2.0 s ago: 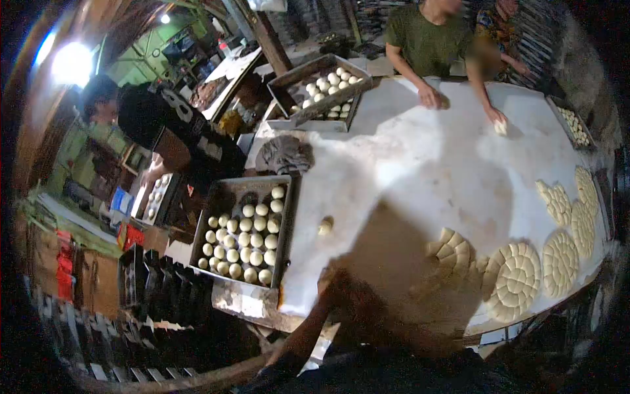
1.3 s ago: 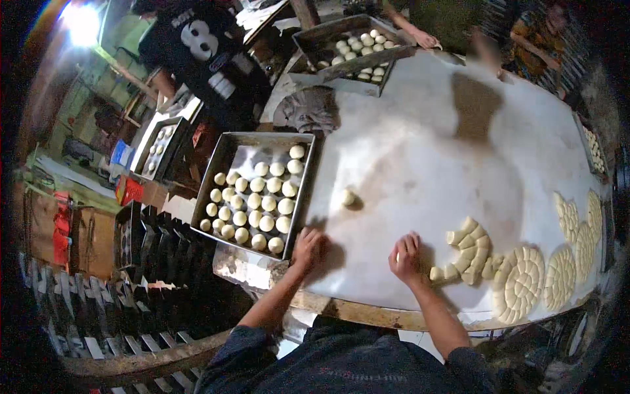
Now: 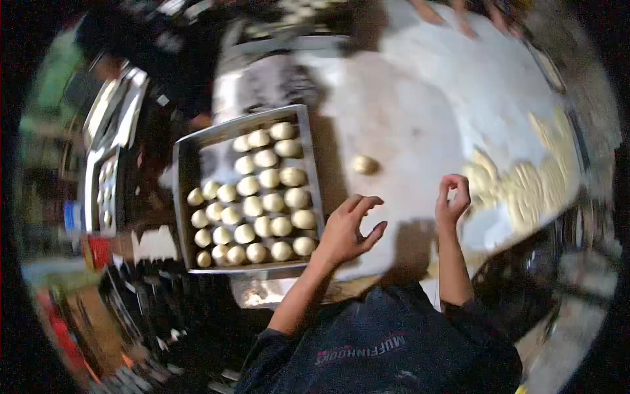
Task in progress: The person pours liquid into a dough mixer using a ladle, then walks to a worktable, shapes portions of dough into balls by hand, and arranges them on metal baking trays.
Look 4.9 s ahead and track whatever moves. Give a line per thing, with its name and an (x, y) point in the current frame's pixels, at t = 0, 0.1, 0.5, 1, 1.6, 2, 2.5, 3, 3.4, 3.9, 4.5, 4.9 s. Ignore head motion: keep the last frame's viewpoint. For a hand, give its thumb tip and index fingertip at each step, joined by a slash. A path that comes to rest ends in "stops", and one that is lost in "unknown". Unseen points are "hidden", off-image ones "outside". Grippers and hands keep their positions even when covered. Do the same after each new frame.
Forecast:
small dough ball: (465, 211) (465, 211) (474, 204) (385, 241) hidden hidden hidden hidden hidden (208, 170) hidden hidden
small dough ball: hidden hidden hidden hidden (463, 232) (429, 224) (426, 221) (430, 196) (438, 207) (242, 165) hidden hidden
left hand: (374, 218)/(370, 197) (406, 222)/(405, 205) (481, 205)/(479, 193) (407, 247)/(396, 234) (385, 262)/(380, 257) (388, 214)/(384, 200) (389, 214)/(391, 204) (408, 206)/(407, 195) (266, 207)/(264, 185) (207, 177)/(192, 157) (471, 178)/(462, 165) (480, 171)/(472, 167)
right hand: (443, 177)/(445, 178) (484, 198)/(483, 201) (494, 224)/(496, 223) (474, 227)/(472, 225) (472, 232)/(472, 230) (444, 226)/(451, 219) (443, 215)/(445, 211) (435, 195)/(435, 193) (428, 199)/(427, 196) (236, 183)/(232, 168) (466, 225)/(469, 225) (471, 229)/(476, 228)

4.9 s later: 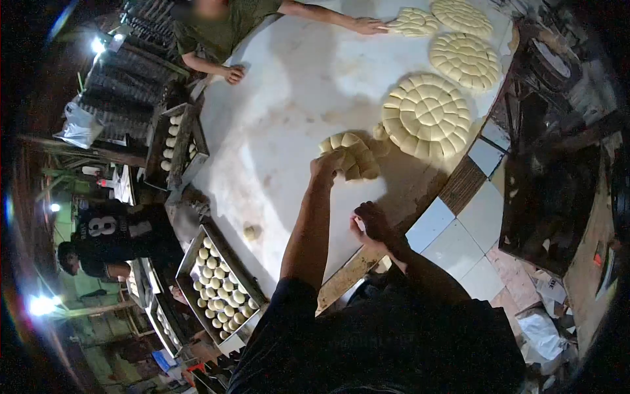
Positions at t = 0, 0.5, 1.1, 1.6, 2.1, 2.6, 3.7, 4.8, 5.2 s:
small dough ball: (327, 153) (284, 272) (296, 284) (290, 276) hidden hidden hidden hidden hidden
small dough ball: hidden (347, 242) (341, 245) (334, 235) (327, 226) (308, 220) (301, 239) hidden hidden
left hand: (339, 154)/(335, 154) (289, 265)/(287, 263) (290, 281)/(291, 277) (296, 276)/(288, 272) (280, 257)/(270, 252) (276, 250)/(273, 246) (296, 264)/(290, 253) (224, 287)/(217, 282) (350, 168)/(337, 156)
right hand: (354, 219)/(356, 215) (339, 245)/(338, 236) (331, 243)/(334, 235) (323, 259)/(320, 249) (326, 229)/(321, 222) (305, 216)/(305, 213) (296, 235)/(294, 233) (262, 241)/(263, 238) (368, 197)/(366, 195)

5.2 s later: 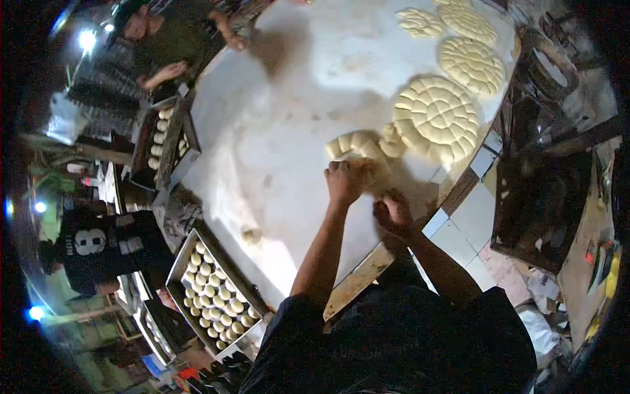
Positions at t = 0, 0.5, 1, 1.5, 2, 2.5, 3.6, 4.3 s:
small dough ball: (354, 169) (311, 249) (288, 295) hidden hidden hidden (197, 288) (176, 292)
small dough ball: hidden (383, 185) (325, 270) hidden hidden hidden (194, 279) hidden
left hand: (359, 169)/(345, 156) (318, 240)/(311, 241) (289, 294)/(280, 291) (298, 246)/(287, 238) (301, 239)/(293, 237) (283, 242)/(280, 236) (189, 286)/(182, 283) (239, 329)/(232, 343)
right hand: (380, 199)/(377, 198) (372, 200)/(374, 182) (320, 263)/(322, 254) (333, 225)/(334, 213) (321, 226)/(319, 217) (312, 216)/(311, 210) (192, 279)/(188, 271) (236, 240)/(235, 224)

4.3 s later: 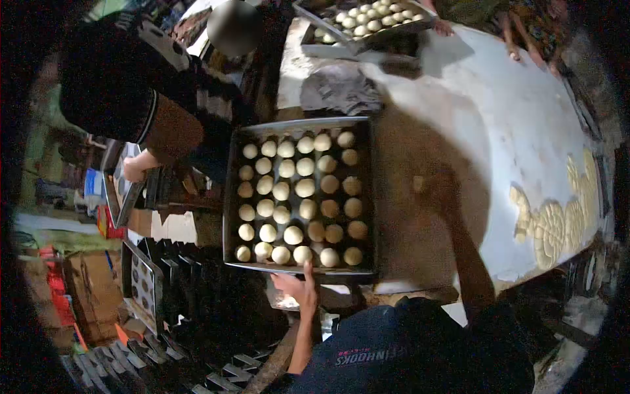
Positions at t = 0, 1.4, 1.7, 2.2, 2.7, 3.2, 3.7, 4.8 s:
small pointed dough lump: (420, 183) (471, 223) (476, 220) stops
left hand: (303, 259)/(266, 264) (369, 358)/(360, 355) (341, 378)/(333, 376) (355, 376)/(357, 375) outside unknown
right hand: (420, 179)/(428, 165) (442, 274)/(452, 264) (348, 375)/(343, 377) (336, 321)/(335, 315) (320, 290)/(322, 287) (298, 330)/(298, 328) outside/(325, 393) (431, 220)/(430, 215)

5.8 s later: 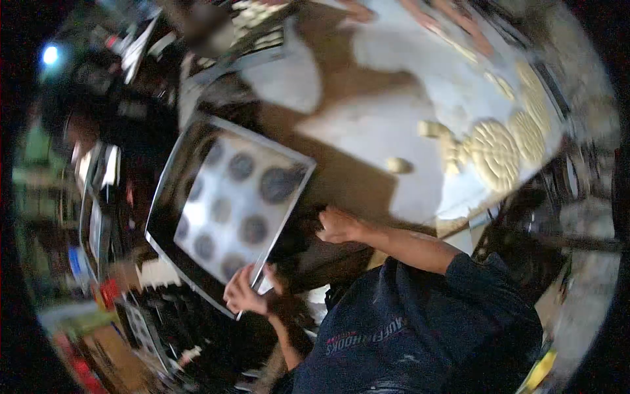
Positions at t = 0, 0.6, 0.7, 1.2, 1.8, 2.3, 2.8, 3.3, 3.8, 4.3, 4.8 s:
irregular dough scrap: (463, 148) (463, 148) (463, 148) (463, 148) (463, 148) (463, 148) (460, 153) (472, 153) (491, 127) (371, 146) (371, 146)
small dough ball: (426, 129) (443, 126) (443, 131) (371, 207) hidden hidden hidden hidden hidden hidden hidden
left hand: (261, 263)/(251, 266) (442, 135)/(437, 115) (445, 137)/(438, 119) (379, 204)/(368, 202) (374, 181)/(366, 173) (361, 167)/(358, 164) (393, 169)/(387, 164) (471, 153)/(468, 143) (521, 122)/(524, 117) (422, 147)/(413, 144) (419, 141)/(416, 137)
right hand: (318, 231)/(330, 228) (435, 184)/(432, 174) (433, 183)/(431, 174) (430, 174)/(433, 168) (418, 176)/(421, 172) (422, 175)/(424, 172) (467, 147)/(467, 136) (484, 143)/(484, 137) (529, 121)/(533, 106) (420, 147)/(418, 146) (429, 128)/(431, 136)

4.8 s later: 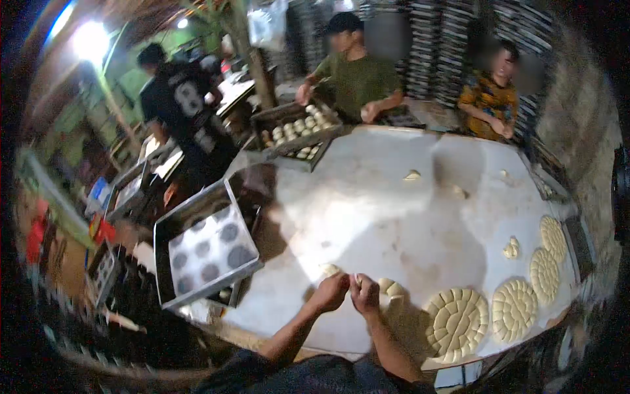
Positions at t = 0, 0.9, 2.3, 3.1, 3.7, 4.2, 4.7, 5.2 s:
small dough ball: (357, 283) (277, 320) hidden hidden (217, 300) (190, 287) stops
left hand: (346, 281)/(347, 277) (252, 321)/(256, 320) (303, 309)/(307, 300) (284, 284)/(286, 279) (175, 288)/(172, 275) (181, 281)/(172, 259) (392, 297)/(407, 281) (337, 323)/(341, 314)
right hand: (353, 273)/(356, 281) (250, 328)/(260, 323) (315, 329)/(318, 323) (331, 287)/(332, 283) (194, 291)/(196, 284) (273, 290)/(276, 291) (388, 331)/(391, 332) (366, 324)/(374, 310)

